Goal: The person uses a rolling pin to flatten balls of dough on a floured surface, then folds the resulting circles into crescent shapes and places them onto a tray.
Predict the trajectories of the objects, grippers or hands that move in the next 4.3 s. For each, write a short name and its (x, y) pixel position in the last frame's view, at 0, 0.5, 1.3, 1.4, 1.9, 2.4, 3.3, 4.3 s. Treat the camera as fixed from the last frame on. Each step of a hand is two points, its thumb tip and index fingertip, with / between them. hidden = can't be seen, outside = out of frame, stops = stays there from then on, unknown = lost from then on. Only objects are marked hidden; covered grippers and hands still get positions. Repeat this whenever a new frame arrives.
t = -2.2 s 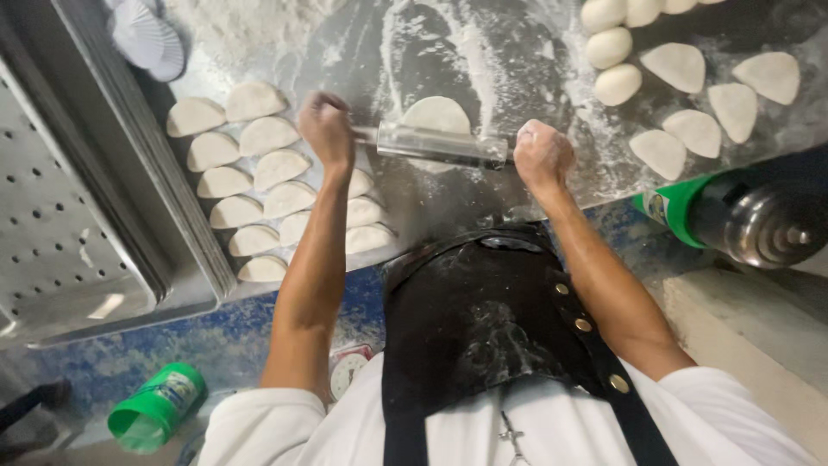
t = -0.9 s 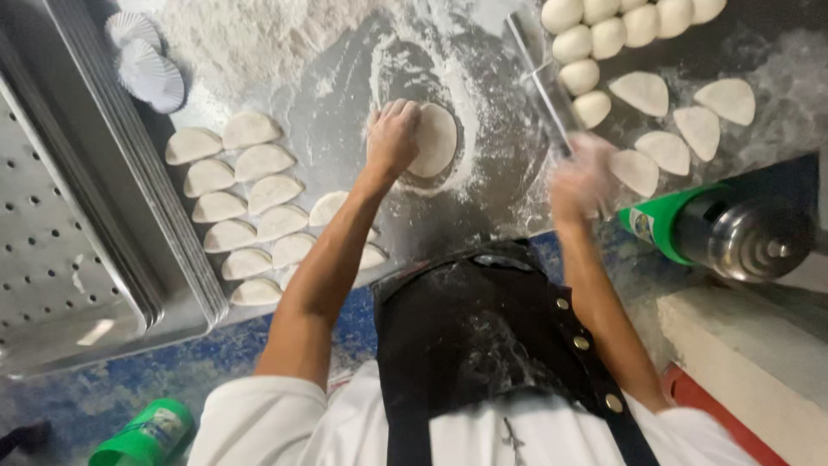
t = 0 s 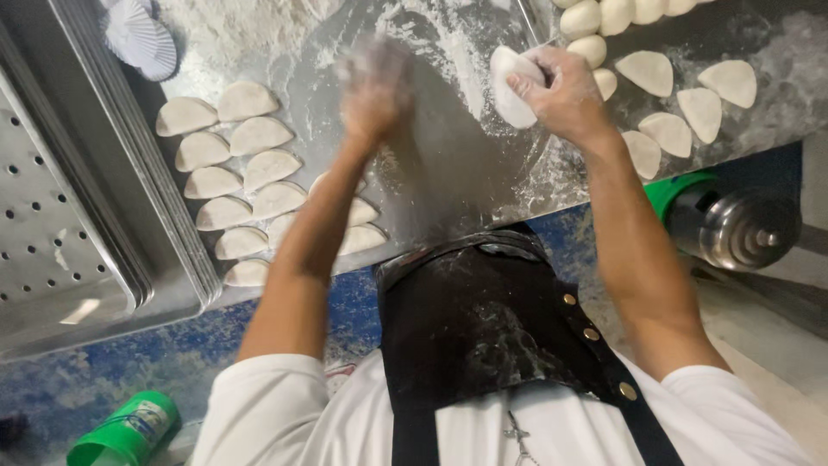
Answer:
piece of white dough: (515, 87) (439, 130) (423, 152) (424, 156) (427, 156) (407, 162) (624, 97) (629, 107)
left hand: (410, 82)/(399, 52) (409, 169)/(408, 137) (409, 178)/(415, 160) (412, 191)/(417, 170) (421, 207)/(421, 171) (405, 174)/(401, 156) (608, 103)/(606, 91) (472, 140)/(471, 135)
right hand: (508, 77)/(514, 72) (441, 179)/(435, 170) (438, 161)/(436, 159) (442, 169)/(437, 165) (450, 198)/(431, 172) (425, 168)/(411, 155) (638, 94)/(641, 84) (600, 61)/(613, 50)

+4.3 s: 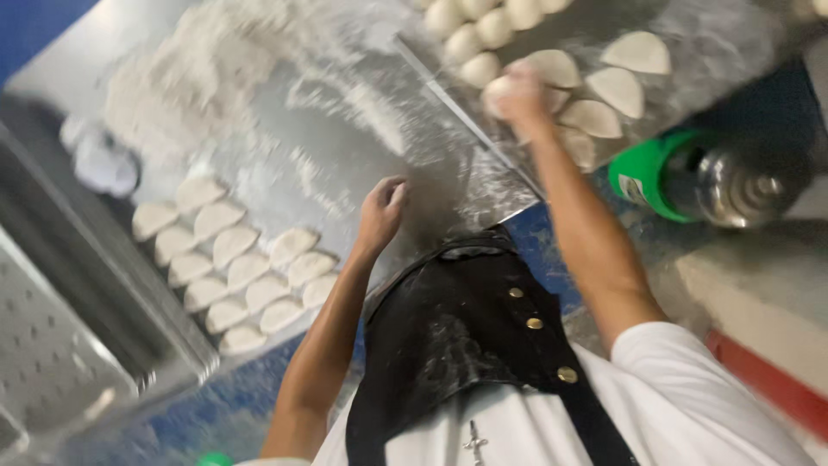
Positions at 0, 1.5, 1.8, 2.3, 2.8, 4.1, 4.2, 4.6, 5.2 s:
steel rolling pin: (468, 119) (468, 119) (468, 119) (468, 119) (468, 119) (482, 128) (489, 119) (448, 126) (386, 161)
piece of white dough: (501, 97) (328, 169) (327, 165) (327, 165) (342, 156) (389, 152) (385, 169) (358, 183) (379, 156)
left hand: (398, 189)/(400, 183) (342, 169)/(350, 173) (272, 127)/(264, 113) (296, 144)/(274, 125) (370, 162)/(353, 134) (375, 162)/(373, 161) (376, 175)/(374, 166) (331, 190)/(327, 188) (284, 163)/(287, 163)
right hand: (502, 85)/(513, 70) (438, 179)/(441, 165) (448, 178)/(451, 166) (454, 189)/(456, 176) (464, 187)/(468, 174) (458, 185)/(462, 186) (455, 173)/(459, 175) (493, 134)/(494, 142) (448, 98)/(442, 106)

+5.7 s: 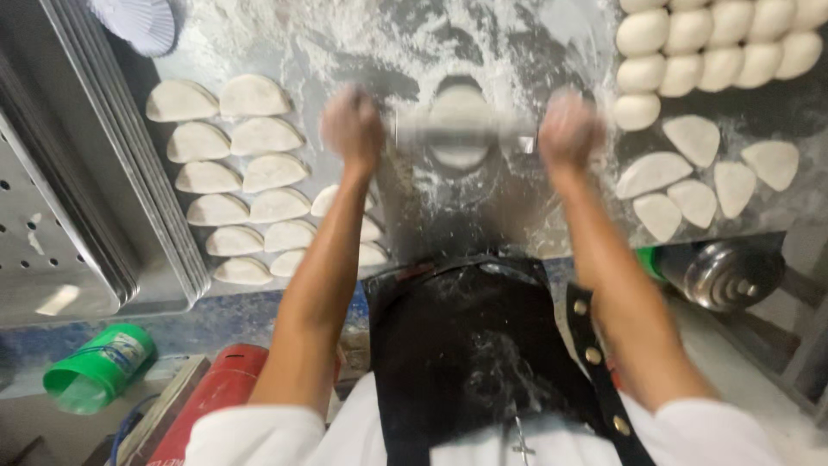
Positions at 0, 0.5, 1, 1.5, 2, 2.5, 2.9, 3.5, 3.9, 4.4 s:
steel rolling pin: (459, 132) (451, 158) (556, 129) (459, 167) (471, 149) (464, 142) (466, 134) (516, 96) (510, 128) (464, 132)
piece of white dough: (459, 123) (459, 123) (455, 134) (484, 144) (484, 144) (484, 144) (484, 144) (484, 144) (465, 140) (455, 125)
left hand: (359, 99)/(361, 102) (354, 125)/(358, 121) (458, 166)/(476, 139) (354, 121)/(363, 120) (381, 98)/(380, 98) (373, 91)/(376, 93) (373, 77)/(370, 81) (375, 40)/(379, 32) (442, 123)/(423, 98) (370, 68)/(369, 73)
right hand: (559, 94)/(553, 102) (547, 146)/(535, 154) (623, 191)/(615, 198) (551, 154)/(541, 157) (572, 123)/(561, 129) (573, 120)/(557, 133) (575, 119)/(560, 130) (609, 123)/(605, 126) (594, 173)/(579, 178) (557, 128)/(548, 130)

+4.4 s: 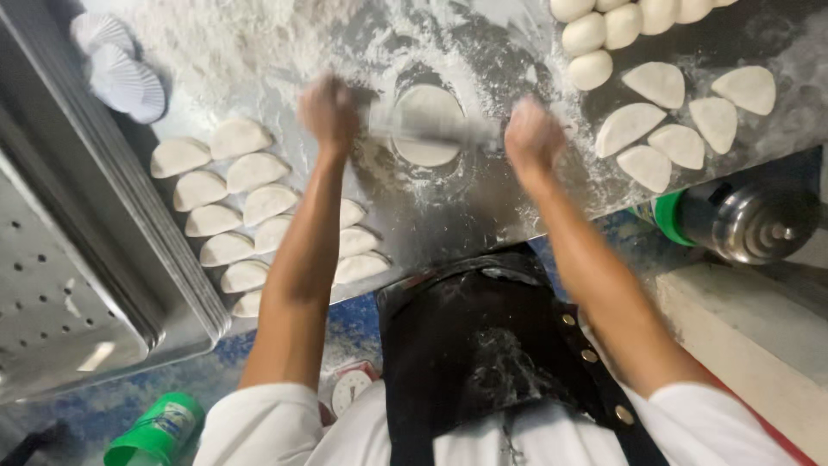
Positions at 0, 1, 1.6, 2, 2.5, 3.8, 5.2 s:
steel rolling pin: (433, 128) (571, 138) stops
piece of white dough: (427, 124) (435, 138) (461, 82) (434, 153) (430, 158) (452, 184) hidden
piece of white dough: (590, 70) (590, 70) (590, 70) (590, 70) (590, 70) (590, 70) (593, 88)
left hand: (339, 85)/(340, 90) (424, 125)/(427, 120) (472, 199)/(486, 167) (376, 159)/(370, 112) (415, 173)/(411, 168) (437, 188)/(434, 173) (470, 200)/(470, 187)
right hand: (525, 111)/(517, 115) (529, 155)/(545, 126) (463, 83)/(474, 78) (447, 193)/(441, 187) (440, 172)/(445, 167) (449, 196)/(453, 186) (565, 78)/(582, 60)

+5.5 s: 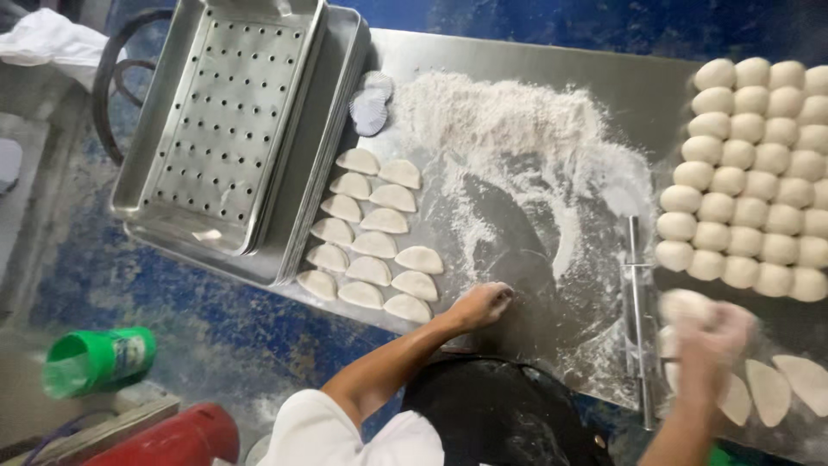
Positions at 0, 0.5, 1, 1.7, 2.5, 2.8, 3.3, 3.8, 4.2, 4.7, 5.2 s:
steel rolling pin: (638, 317) (638, 317) (638, 317) (638, 317) (638, 317) (638, 317) (638, 317) (523, 287) (540, 233) (549, 213) (543, 232)
piece of white dough: (687, 309) (537, 261) (521, 251) (519, 263) (518, 268) (519, 264) (530, 270) (551, 227) stops
left hand: (507, 305)/(512, 297) (531, 266)/(534, 242) (545, 268)/(543, 231) (494, 229)/(484, 200) (507, 265)/(511, 252) (530, 274)/(540, 247) (529, 306)/(534, 275) (459, 224)/(464, 230) (473, 193)/(479, 192) (485, 173)/(487, 173) (484, 182)/(481, 183)
right hand: (634, 312)/(658, 304) (537, 264)/(545, 254) (600, 323)/(607, 316) (610, 332)/(615, 324) (595, 352)/(598, 345) (623, 368)/(630, 360) (641, 400)/(661, 402) (603, 318)/(595, 318) (619, 243)/(614, 246) (613, 232)/(608, 238) (615, 228)/(608, 237)

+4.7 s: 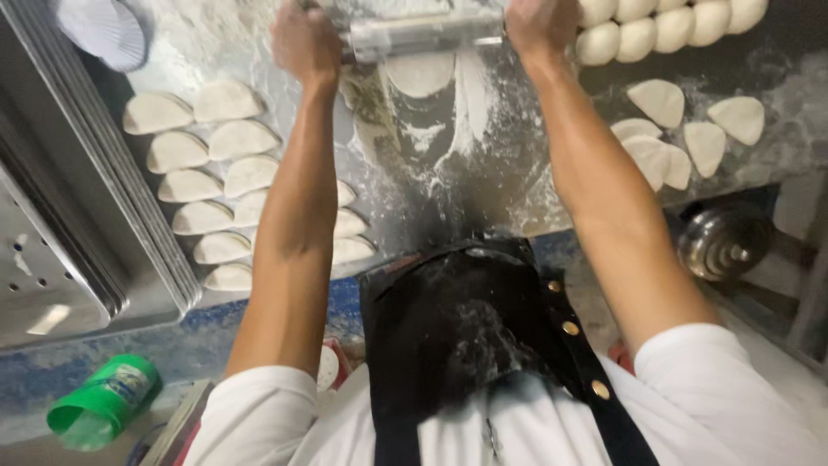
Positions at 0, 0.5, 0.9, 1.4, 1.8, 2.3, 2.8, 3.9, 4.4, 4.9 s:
steel rolling pin: (424, 35) (429, 65) (423, 31) (545, 148) (581, 134) (581, 134) (581, 134) (581, 134) (440, 178) (441, 170)
piece of white dough: (420, 65) (420, 65) (420, 65) (420, 65) (453, 136) (526, 107) (452, 145) (428, 162) stops
left hand: (315, 17)/(319, 14) (322, 31)/(320, 33) (311, 24)/(306, 24) (399, 68)/(399, 35) (452, 131)/(453, 131) (486, 228)/(507, 202) (373, 95)/(351, 54) (436, 193)/(433, 152) (349, 138)/(351, 118) (344, 141)/(349, 140)
right hand: (510, 24)/(507, 35) (510, 18)/(507, 34) (497, 16)/(496, 36) (601, 198)/(591, 201) (517, 169)/(547, 139) (515, 114)/(517, 104) (526, 157)/(528, 145) (600, 201)/(605, 192) (535, 194)/(526, 190) (538, 143)/(527, 151)

